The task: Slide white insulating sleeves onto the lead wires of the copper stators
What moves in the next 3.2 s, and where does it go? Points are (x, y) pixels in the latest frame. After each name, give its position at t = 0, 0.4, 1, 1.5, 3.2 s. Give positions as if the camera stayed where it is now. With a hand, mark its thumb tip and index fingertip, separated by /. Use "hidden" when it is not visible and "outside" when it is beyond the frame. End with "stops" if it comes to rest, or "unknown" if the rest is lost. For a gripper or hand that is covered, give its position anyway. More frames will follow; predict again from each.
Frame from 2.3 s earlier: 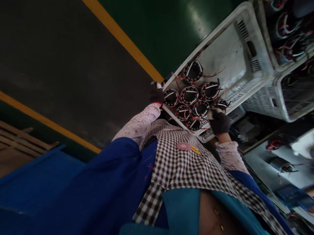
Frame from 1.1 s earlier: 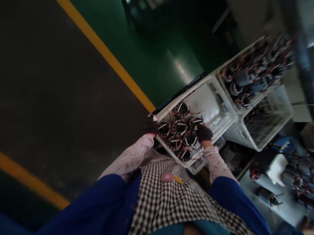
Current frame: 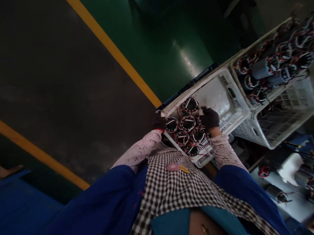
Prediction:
small dark marker pen: (201, 112) (190, 106) (199, 113) (189, 125) (172, 127)
right hand: (199, 109)/(200, 109) (190, 107)/(192, 108) (196, 112)/(197, 112) (188, 124)/(190, 126) (170, 129)/(174, 127)

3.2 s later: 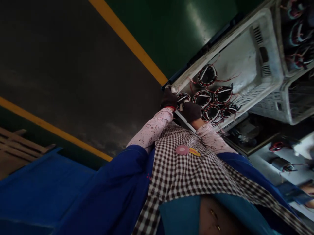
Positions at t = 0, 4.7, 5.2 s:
small dark marker pen: (182, 104) (272, 191) (292, 182)
copper stator with lead wires: hidden (272, 156) (267, 160)
left hand: (172, 89)/(171, 88) (271, 159)/(267, 156) (259, 162)/(260, 159)
right hand: (179, 106)/(184, 105) (272, 198)/(265, 188) (298, 187)/(289, 180)

